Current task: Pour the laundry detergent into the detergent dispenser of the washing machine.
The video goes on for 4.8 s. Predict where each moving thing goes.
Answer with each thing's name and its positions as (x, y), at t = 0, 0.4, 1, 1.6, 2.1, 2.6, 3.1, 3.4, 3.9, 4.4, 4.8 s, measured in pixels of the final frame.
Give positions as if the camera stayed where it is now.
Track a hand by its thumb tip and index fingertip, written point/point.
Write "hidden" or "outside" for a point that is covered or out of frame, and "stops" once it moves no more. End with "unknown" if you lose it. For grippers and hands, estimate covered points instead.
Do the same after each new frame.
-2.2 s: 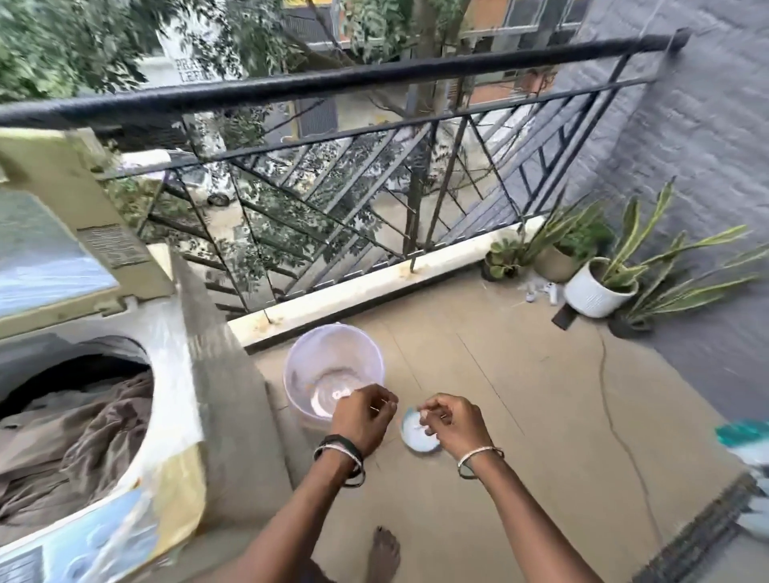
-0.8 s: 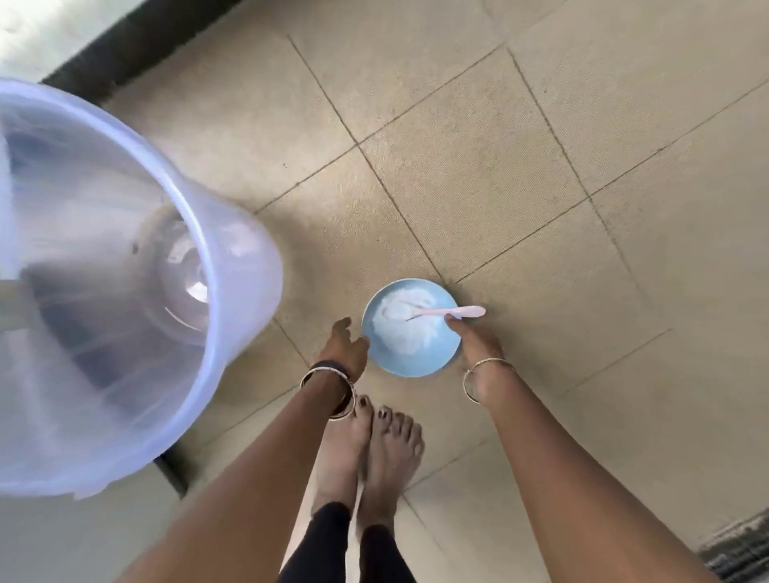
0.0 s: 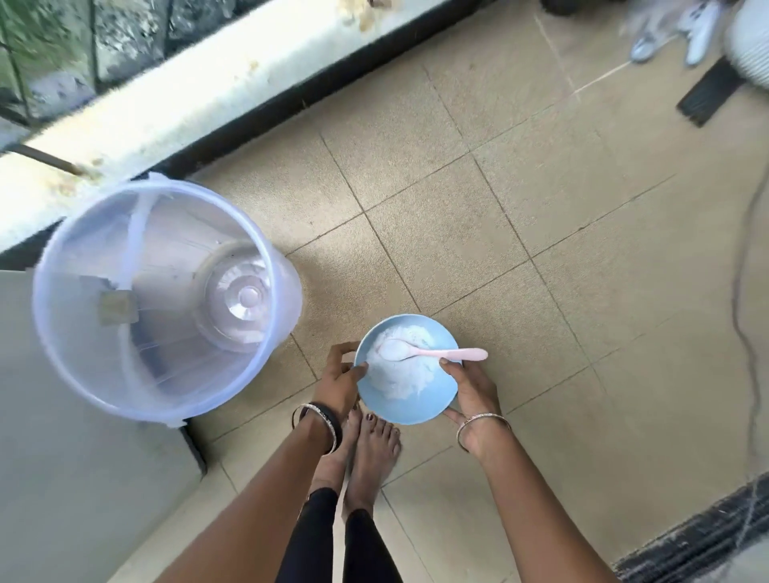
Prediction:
light blue bowl of detergent powder: (407, 369) (414, 503) hidden hidden hidden hidden hidden hidden hidden hidden hidden
pink plastic spoon: (433, 353) (491, 514) hidden hidden hidden hidden hidden hidden hidden hidden hidden
left hand: (366, 366)/(363, 349) (291, 518)/(288, 475) unknown
right hand: (444, 363)/(448, 351) (520, 521)/(513, 464) unknown

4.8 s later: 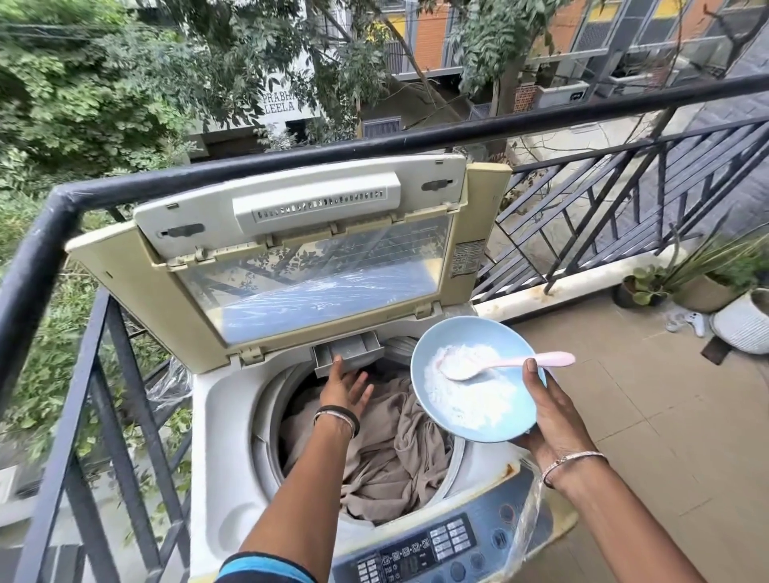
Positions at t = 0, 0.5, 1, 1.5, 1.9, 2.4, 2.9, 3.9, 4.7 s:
light blue bowl of detergent powder: (476, 379) (476, 385) (468, 389) (448, 380) (401, 389) (391, 400) (387, 397) (379, 408) (337, 424)
pink plastic spoon: (505, 363) (504, 369) (496, 374) (478, 363) (429, 373) (417, 370) (404, 387) (397, 401) (414, 324)
grey detergent dispenser drawer: (347, 352) (346, 354) (345, 356) (331, 360) stops
left hand: (343, 356)/(348, 365) (343, 356)/(344, 364) (341, 360)/(345, 362) (358, 350)/(369, 363) (352, 363)/(383, 368) (339, 368)/(366, 368) (338, 361)/(372, 373) (322, 366)/(358, 376) (277, 409)/(313, 412)
right hand: (527, 361)/(513, 357) (526, 368)/(516, 362) (517, 371)/(506, 367) (500, 361)/(485, 360) (446, 363)/(435, 364) (451, 351)/(462, 362) (421, 390)/(414, 379) (424, 387)/(414, 388) (434, 310)/(433, 314)

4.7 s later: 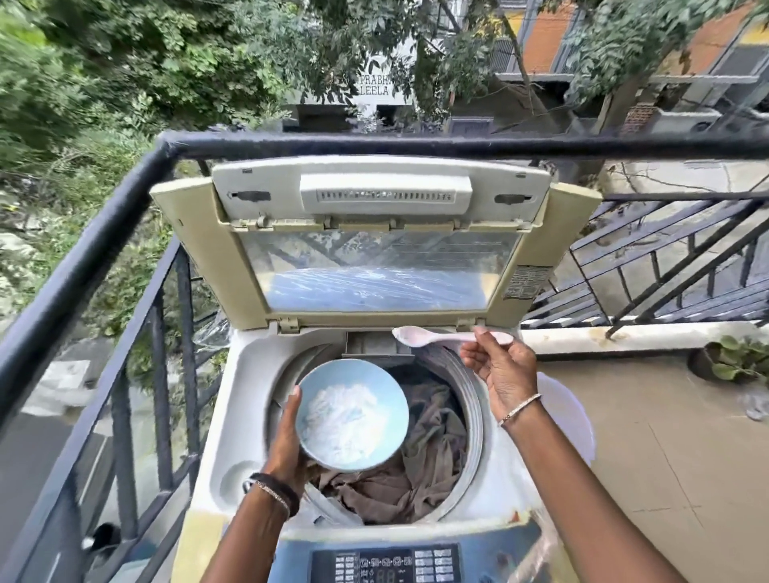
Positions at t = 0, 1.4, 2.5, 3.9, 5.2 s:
light blue bowl of detergent powder: (351, 415) (357, 406) (357, 397) (349, 403) (279, 417)
pink plastic spoon: (451, 338) (404, 375) (420, 379) (393, 382) (315, 410)
left hand: (298, 384)/(331, 396) (311, 369)/(342, 381) (307, 373)/(343, 392) (300, 378)/(330, 389) (221, 399)/(261, 392)
right hand: (476, 329)/(474, 333) (427, 368)/(423, 367) (448, 375)/(442, 373) (417, 375)/(412, 374) (374, 350)/(367, 343)

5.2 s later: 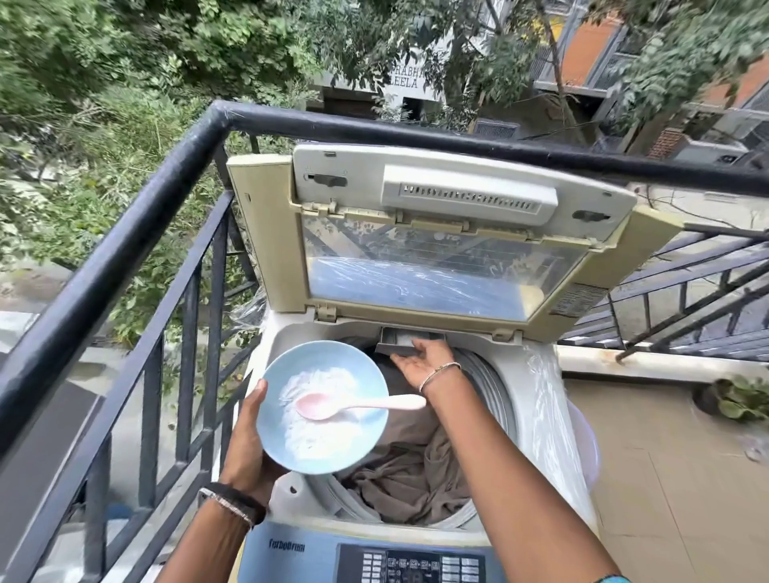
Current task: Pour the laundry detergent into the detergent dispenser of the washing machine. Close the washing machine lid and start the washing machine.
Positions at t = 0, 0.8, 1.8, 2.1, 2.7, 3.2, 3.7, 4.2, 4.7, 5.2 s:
light blue bowl of detergent powder: (322, 406) (374, 409) outside outside (645, 560) (570, 535) (564, 532) (568, 537) stops
pink plastic spoon: (358, 404) (410, 414) outside outside (665, 569) (583, 542) stops
left hand: (268, 381)/(306, 379) (323, 374)/(357, 372) outside outside (619, 539)/(619, 543) (550, 524)/(548, 521) (541, 524)/(537, 517) (548, 536)/(556, 538) outside outside
right hand: (410, 348)/(402, 340) (444, 400)/(429, 394) outside outside (672, 579)/(668, 576) (588, 545)/(587, 548) (584, 544)/(588, 541) (590, 579)/(589, 575) outside outside

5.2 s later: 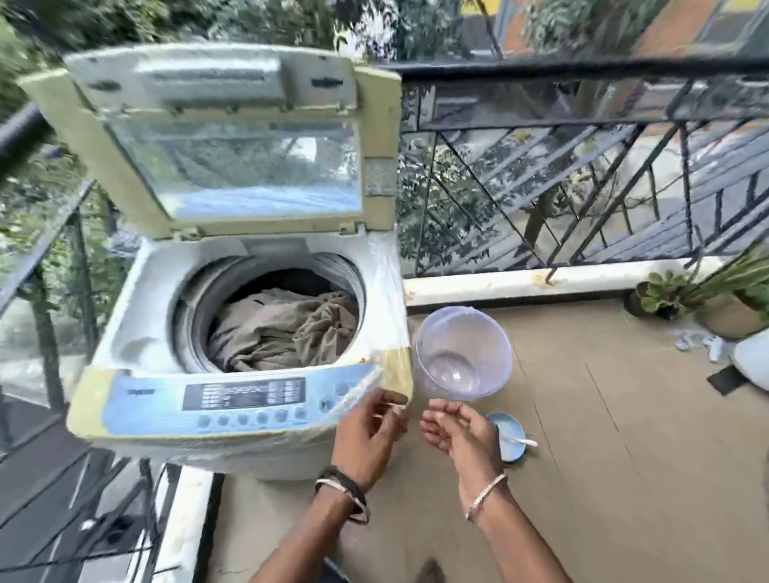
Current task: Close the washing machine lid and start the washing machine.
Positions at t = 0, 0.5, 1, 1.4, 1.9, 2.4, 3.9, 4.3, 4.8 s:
washing machine lid with glass window: (234, 150) (234, 150) (224, 150) (251, 156) (227, 204) (262, 274) (254, 281) stops
left hand: (397, 411)/(406, 408) (160, 221)/(166, 217) (137, 38)/outside (182, 94)/(163, 42) (170, 231)/(165, 192) (213, 356)/(210, 340) (201, 364)/(219, 350) stops
right hand: (437, 416)/(431, 409) (256, 227)/(236, 219) (170, 53)/(187, 5) (203, 84)/(215, 45) (190, 235)/(201, 193) (214, 368)/(251, 353) (334, 394)/(342, 388) (335, 391)/(342, 390) (320, 395)/(339, 381)

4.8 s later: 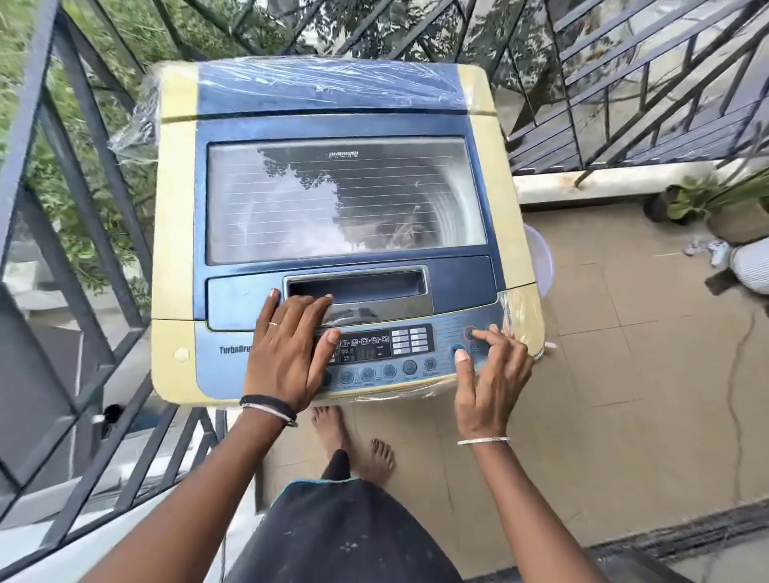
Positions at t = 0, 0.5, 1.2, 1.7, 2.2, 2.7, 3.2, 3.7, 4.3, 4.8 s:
left hand: (330, 323)/(325, 302) (330, 325)/(329, 302) (305, 325)/(326, 306) (296, 284)/(340, 285) (297, 301)/(339, 298) stops
right hand: (465, 349)/(476, 330) (465, 354)/(475, 324) (459, 353)/(480, 317) (380, 306)/(358, 298) (386, 289)/(355, 306) (381, 293)/(353, 309) (379, 290)/(351, 309) stops

